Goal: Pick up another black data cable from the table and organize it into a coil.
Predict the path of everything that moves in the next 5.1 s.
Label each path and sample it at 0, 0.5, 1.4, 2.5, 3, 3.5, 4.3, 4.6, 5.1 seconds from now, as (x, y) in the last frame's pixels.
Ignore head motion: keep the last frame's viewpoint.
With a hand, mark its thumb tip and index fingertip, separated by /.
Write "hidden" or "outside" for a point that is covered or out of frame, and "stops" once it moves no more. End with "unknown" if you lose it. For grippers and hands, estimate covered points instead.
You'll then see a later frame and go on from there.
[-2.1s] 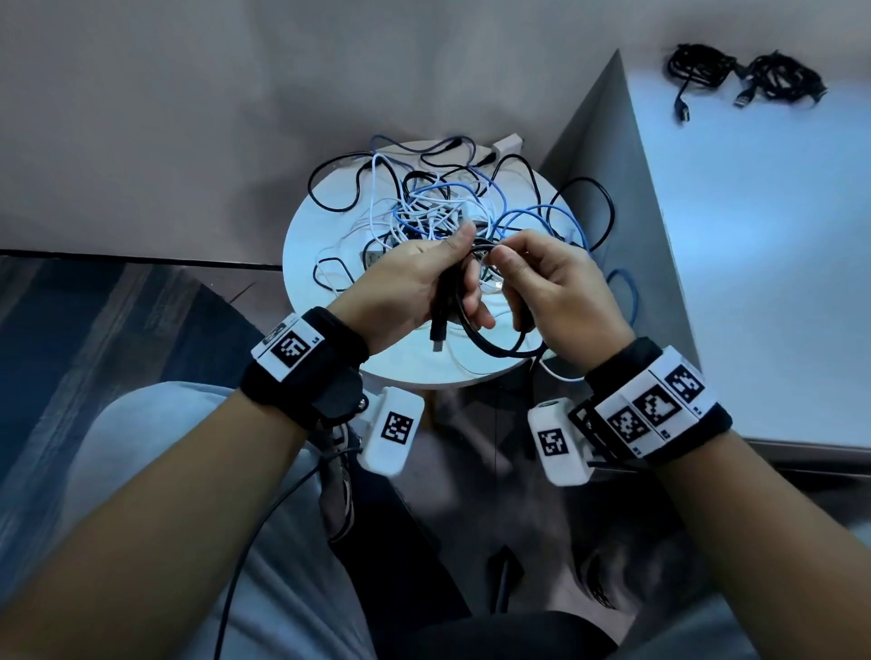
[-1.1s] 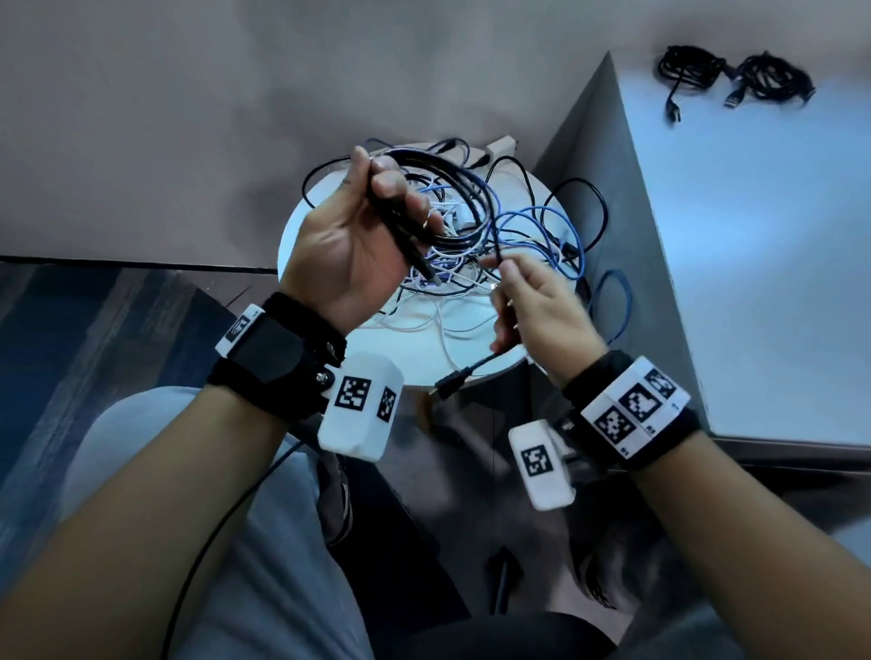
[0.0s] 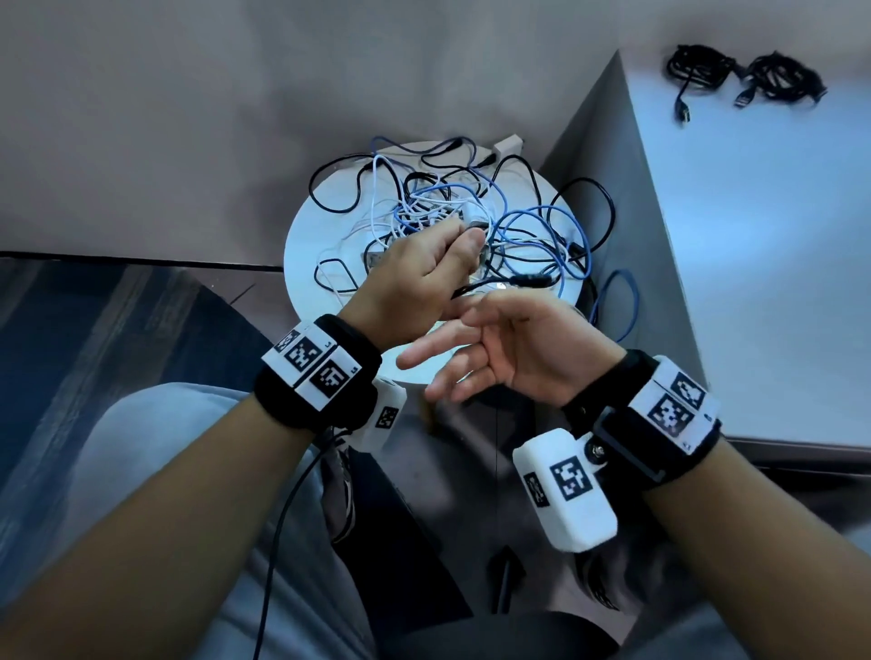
thick black data cable: (479, 265) (473, 323) (438, 334) (483, 304) (496, 283) (504, 298) (507, 303) (522, 314) (480, 267)
left hand: (476, 234)/(461, 274) (480, 245)/(468, 283) (480, 230)/(448, 282) (462, 230)/(437, 276) (474, 266)/(484, 277) (501, 283)/(485, 270) (488, 275)/(481, 288) (510, 278)/(501, 285) (454, 211)/(451, 237)
right hand: (461, 322)/(430, 337) (457, 277)/(454, 268) (474, 291)/(459, 274) (494, 261)/(478, 259) (518, 256)/(506, 246) (516, 255)/(503, 270) (513, 244)/(495, 261) (503, 249)/(504, 254) (525, 258)/(490, 222)

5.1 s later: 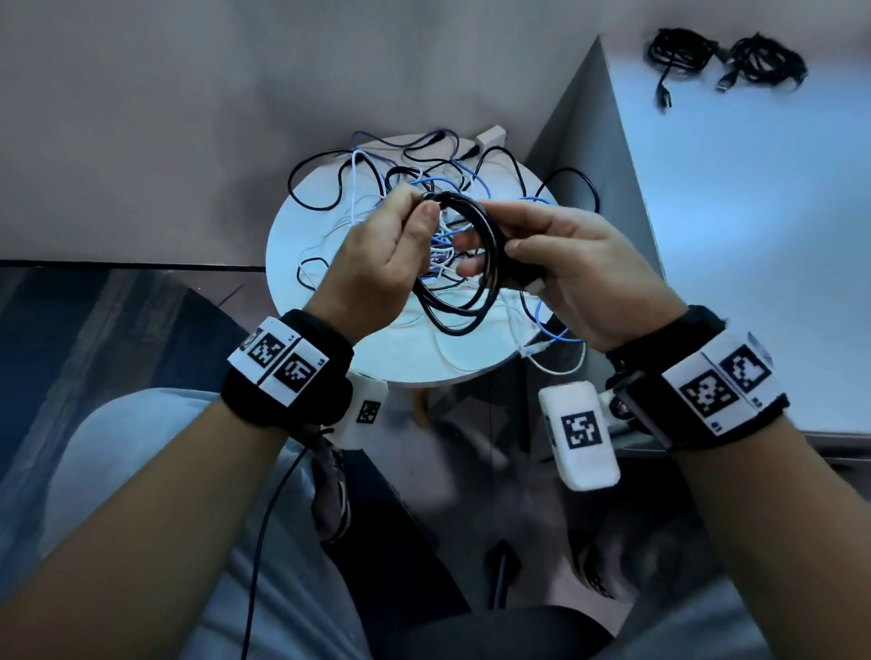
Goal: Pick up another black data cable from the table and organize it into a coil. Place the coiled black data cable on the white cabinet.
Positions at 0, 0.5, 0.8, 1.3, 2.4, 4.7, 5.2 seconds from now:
thick black data cable: (459, 263) (469, 268) (467, 263) (468, 262) (480, 223) hidden (721, 96)
left hand: (429, 207)/(429, 233) (441, 205)/(444, 230) (439, 206)/(432, 218) (428, 224)/(427, 219) (459, 220)/(445, 173) unknown
right hand: (503, 253)/(467, 216) (474, 261)/(470, 237) (481, 255)/(449, 242) (456, 263)/(466, 210) (536, 201)/(529, 200) unknown

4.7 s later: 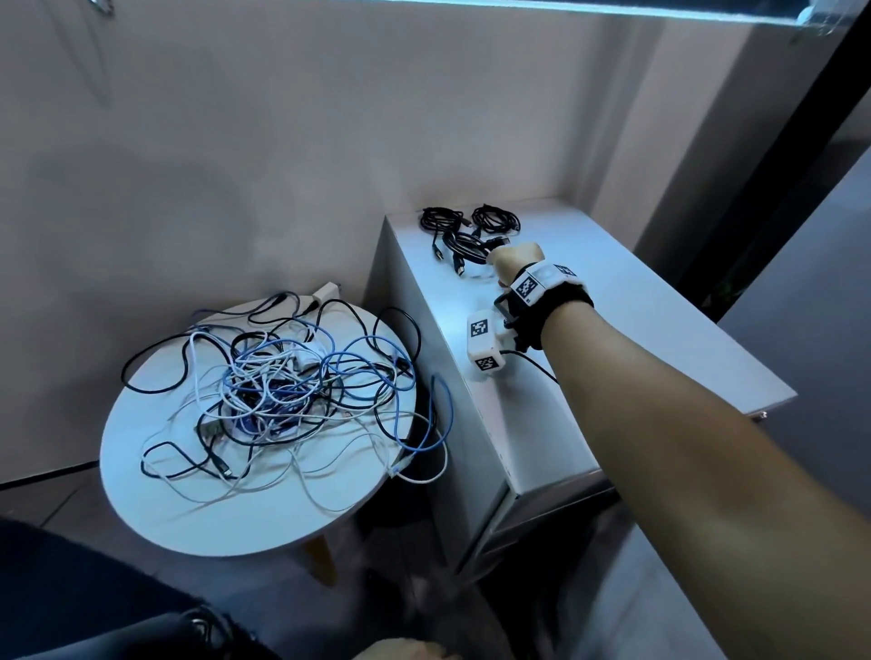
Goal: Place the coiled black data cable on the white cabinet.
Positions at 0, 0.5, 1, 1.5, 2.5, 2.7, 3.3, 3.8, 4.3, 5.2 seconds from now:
white USB data cable: (327, 476) (327, 476) (327, 476) (325, 464) (355, 438) (342, 431) (329, 385) (293, 427) (303, 485) (302, 434)

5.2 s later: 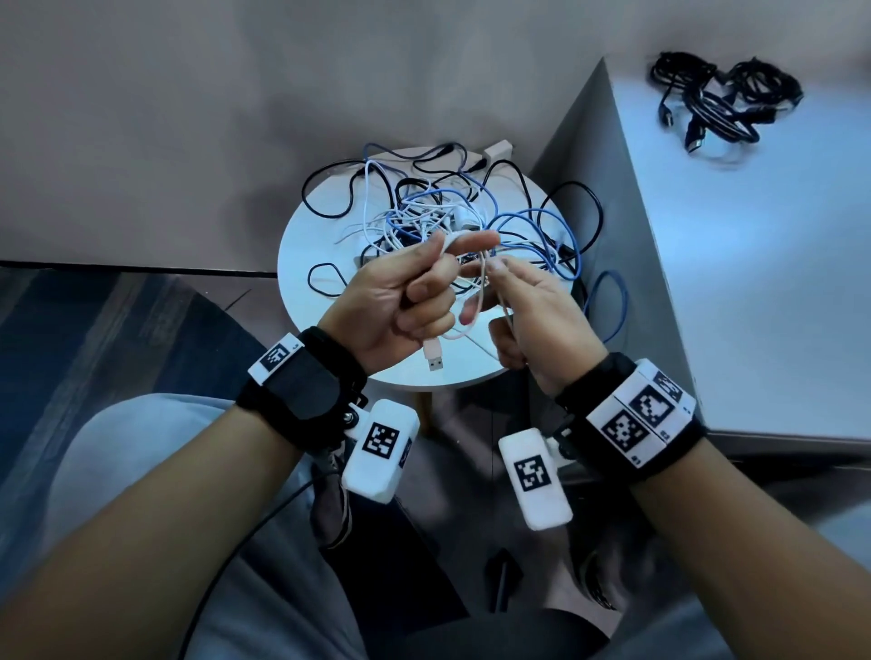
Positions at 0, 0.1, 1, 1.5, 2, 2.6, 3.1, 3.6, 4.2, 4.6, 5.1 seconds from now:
white USB data cable: (465, 288) (459, 288) (397, 250) (461, 299) (440, 321) (450, 300) (467, 311) (402, 219) (454, 312) (466, 298) (418, 292)
left hand: (445, 237)/(495, 246) (438, 232)/(490, 237) (371, 188)/(414, 194) (464, 253)/(490, 300) (457, 272)/(456, 314) (439, 233)/(437, 278) (474, 284)/(491, 315) (358, 174)/(402, 161) (450, 266)/(449, 296) (445, 238)/(483, 264) (437, 244)/(452, 259)
right hand: (492, 260)/(461, 279) (481, 270)/(459, 285) (441, 338)/(420, 350) (506, 262)/(501, 286) (463, 291)/(492, 304) (476, 304)/(459, 304) (488, 302)/(484, 319) (475, 314)/(493, 363) (470, 272)/(501, 183) (486, 250)/(463, 290) (398, 365)/(398, 390)

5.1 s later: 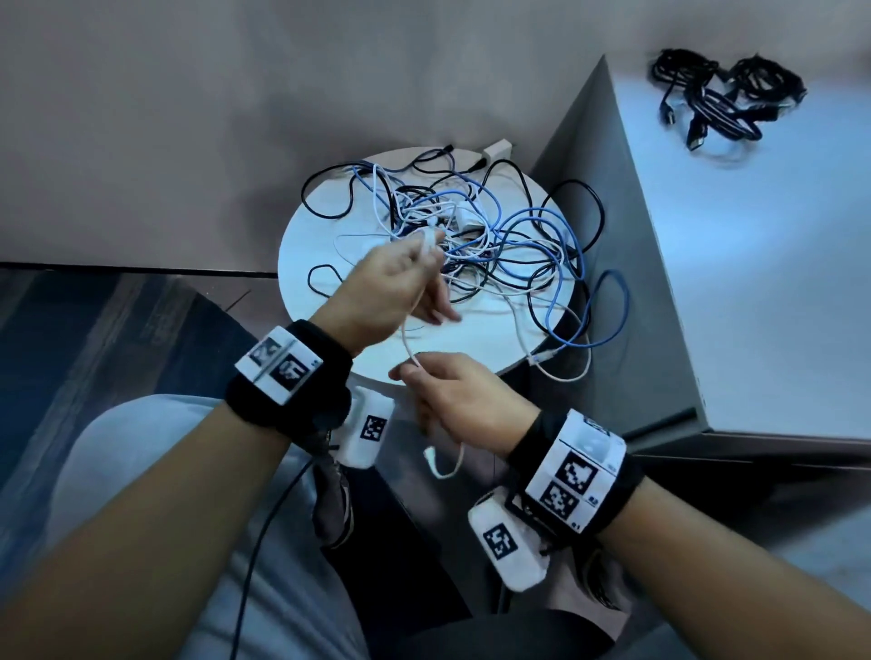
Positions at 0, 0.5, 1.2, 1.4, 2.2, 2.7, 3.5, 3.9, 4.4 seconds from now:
white USB data cable: (419, 293) (458, 305) (452, 292) (450, 288) (494, 273) (469, 295) (467, 286) (473, 293) (470, 297)
left hand: (438, 245)/(453, 259) (459, 248)/(462, 294) (435, 239)/(465, 255) (432, 239)/(446, 260) (447, 280)/(446, 307) (467, 293)/(454, 287) (452, 298)/(472, 284) (448, 243)/(461, 316) (444, 243)/(454, 281)
right hand: (399, 366)/(400, 391) (484, 265)/(471, 285) (466, 295)/(444, 309) (469, 294)/(449, 314) (528, 240)/(527, 282) (490, 266)/(489, 304) (507, 249)/(500, 286) (509, 250)/(506, 291) (499, 251)/(499, 292)

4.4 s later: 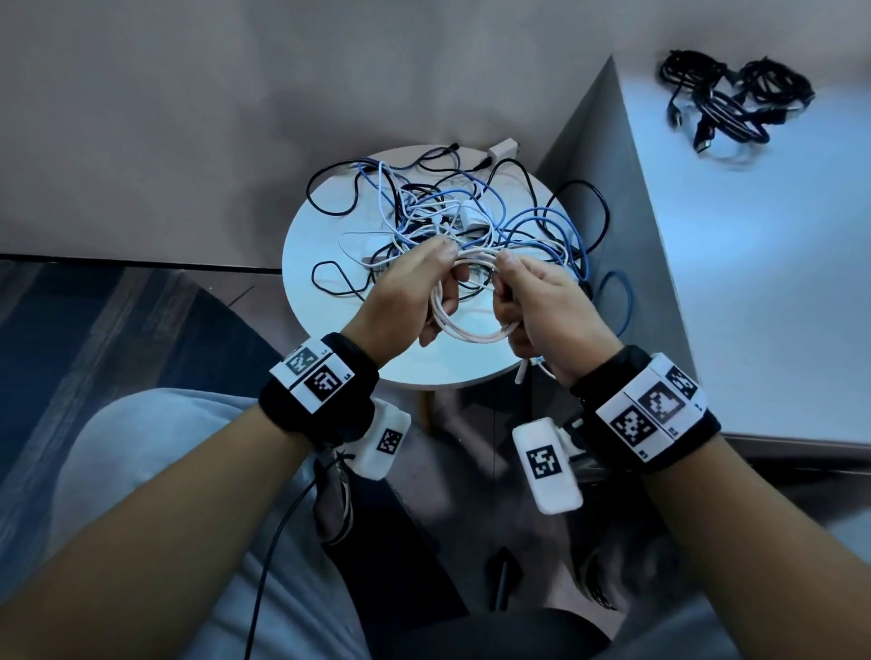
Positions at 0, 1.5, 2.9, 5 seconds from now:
white USB data cable: (474, 295) (473, 278) (466, 243) (821, 132)
left hand: (449, 241)/(459, 280) (441, 238)/(433, 260) (423, 214)/(438, 237) unknown
right hand: (504, 249)/(503, 291) (456, 294)/(483, 295) (496, 254)/(477, 257) unknown

